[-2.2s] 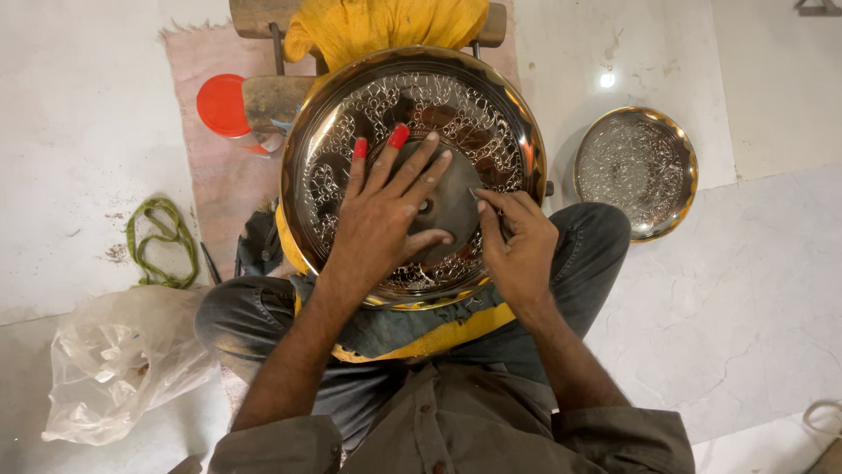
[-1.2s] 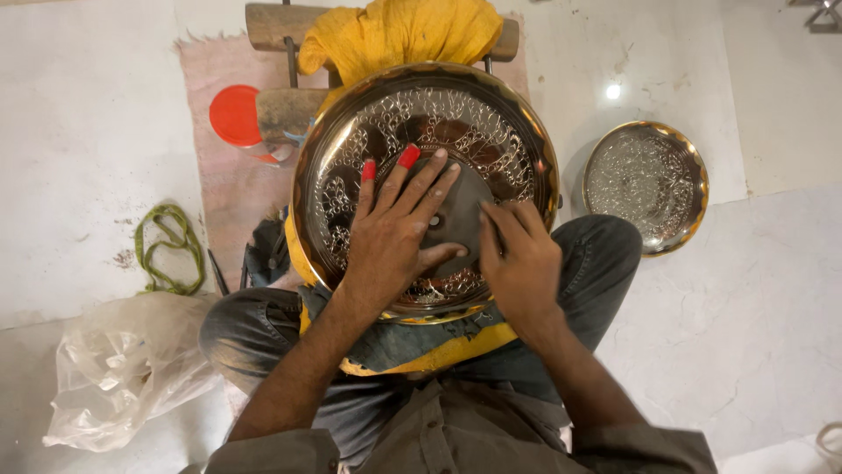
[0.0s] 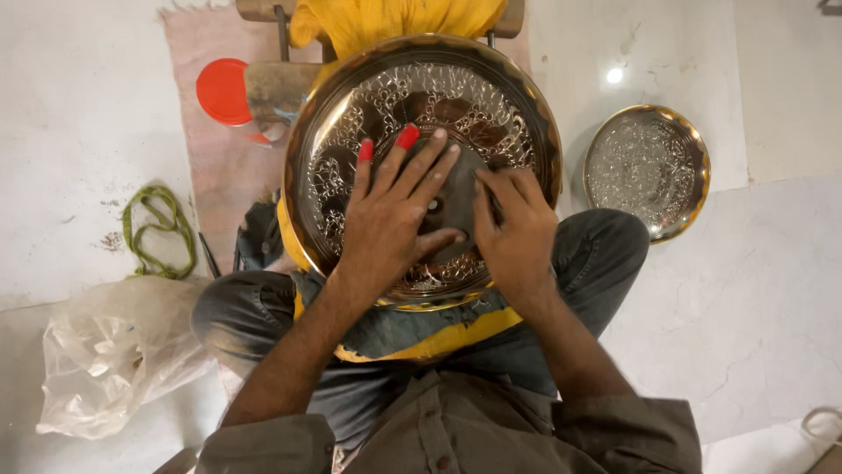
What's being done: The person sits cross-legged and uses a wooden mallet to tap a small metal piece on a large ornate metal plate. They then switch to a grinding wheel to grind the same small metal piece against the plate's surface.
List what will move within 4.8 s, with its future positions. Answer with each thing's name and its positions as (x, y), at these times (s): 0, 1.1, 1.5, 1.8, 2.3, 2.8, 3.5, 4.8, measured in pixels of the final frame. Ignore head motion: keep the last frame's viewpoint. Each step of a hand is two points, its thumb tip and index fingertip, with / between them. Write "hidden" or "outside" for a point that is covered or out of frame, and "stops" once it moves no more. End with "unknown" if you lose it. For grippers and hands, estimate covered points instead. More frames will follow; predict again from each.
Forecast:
small thin metal tool: (491, 199) (488, 198) (497, 217) (487, 198) (499, 225) (483, 192) (487, 187) (494, 206)

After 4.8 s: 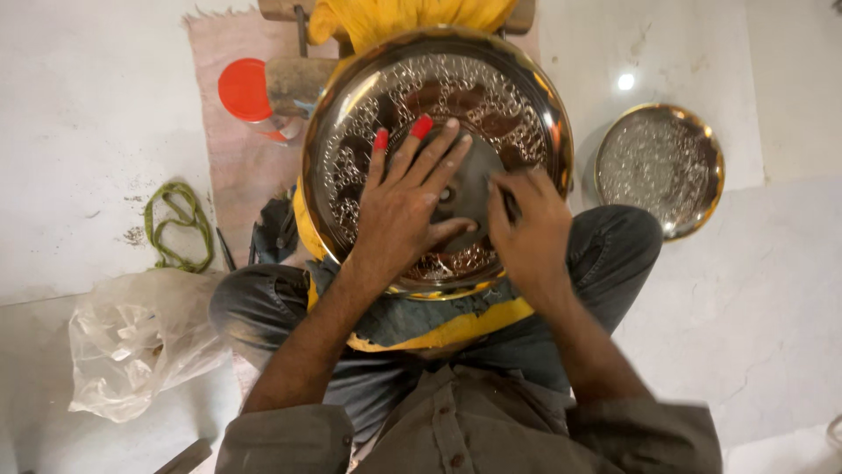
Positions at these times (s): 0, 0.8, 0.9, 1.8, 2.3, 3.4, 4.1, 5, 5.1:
small thin metal tool: (505, 199) (496, 176) (508, 204) (497, 195) (500, 197) (512, 221) (514, 224) (493, 184) (501, 205)

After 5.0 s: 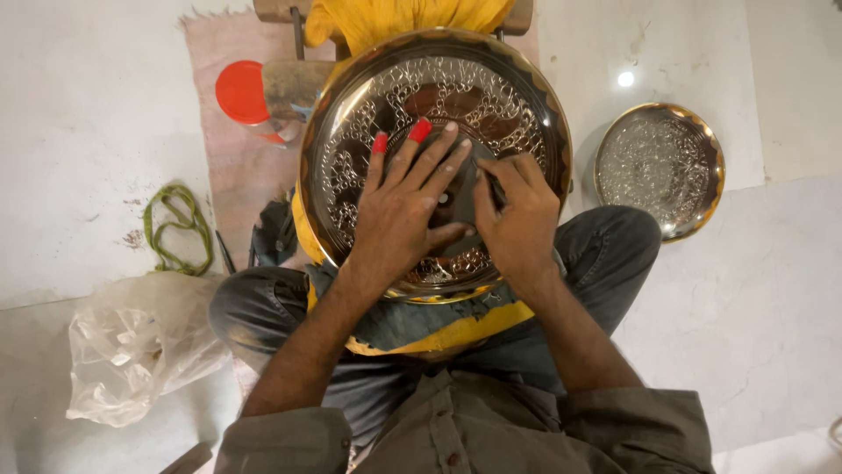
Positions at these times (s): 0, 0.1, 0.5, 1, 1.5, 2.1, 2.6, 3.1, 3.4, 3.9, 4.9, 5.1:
small thin metal tool: (492, 187) (500, 207) (507, 220) (498, 196) (501, 207) (490, 183) (510, 222) (494, 190) (509, 215) (495, 188) (490, 183) (511, 226)

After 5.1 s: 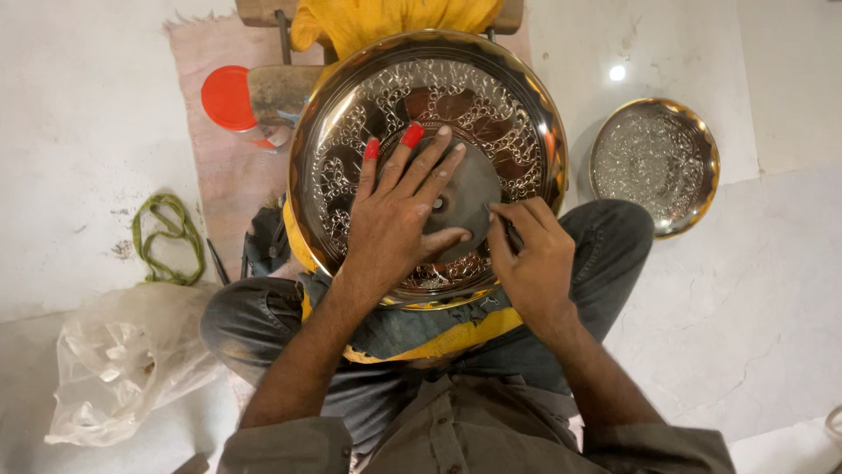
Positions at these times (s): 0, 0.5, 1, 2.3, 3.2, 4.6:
small thin metal tool: (507, 229) (483, 187) (506, 232) (487, 204) (491, 206) (496, 214)

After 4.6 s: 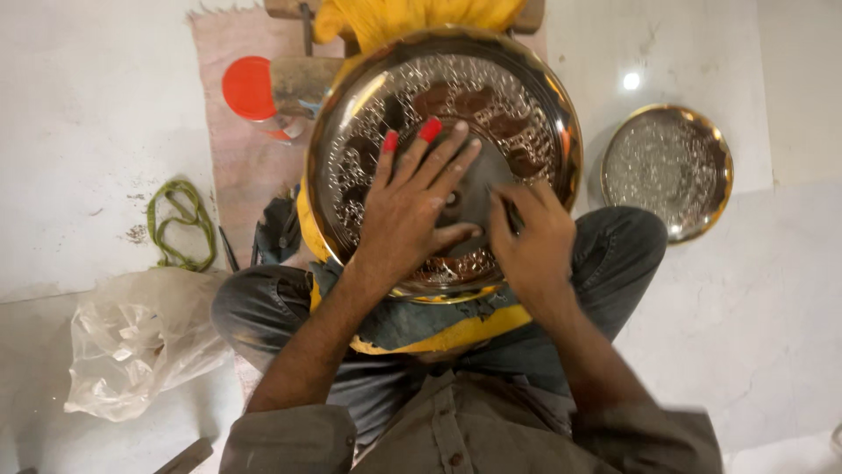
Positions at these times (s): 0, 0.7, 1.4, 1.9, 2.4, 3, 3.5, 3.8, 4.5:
small thin metal tool: (508, 212) (508, 211) (506, 210) (501, 204) (514, 229) (537, 232) (485, 242) stops
left hand: (470, 241)/(477, 145) (471, 238)/(475, 144) (471, 240)/(475, 143) (467, 240)/(475, 145) (473, 239)/(476, 143) (486, 248)/(467, 142) (498, 247)/(486, 230) (489, 235)/(486, 238) (479, 249)/(485, 230)
right hand: (496, 198)/(498, 185) (497, 198)/(500, 186) (495, 198)/(496, 186) (491, 197)/(494, 180) (497, 203)/(500, 193) (527, 236)/(527, 222) (500, 250)/(489, 248) (494, 252)/(482, 239) (499, 244)/(486, 238)

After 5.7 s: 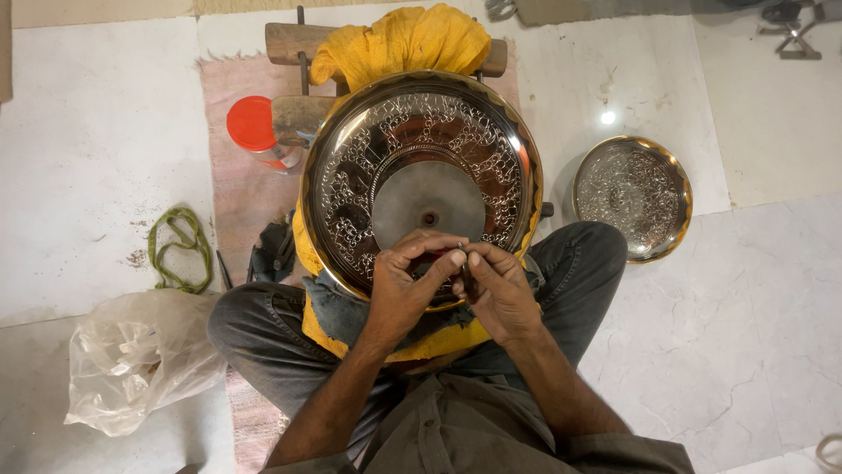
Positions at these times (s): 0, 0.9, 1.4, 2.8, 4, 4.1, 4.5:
small thin metal tool: (463, 259) (476, 234) (476, 226) (478, 224) (485, 241) (487, 247) (480, 231)
left hand: (458, 258)/(462, 244) (448, 266)/(449, 171) stops
right hand: (478, 258)/(464, 252) (467, 230)/(472, 215) stops

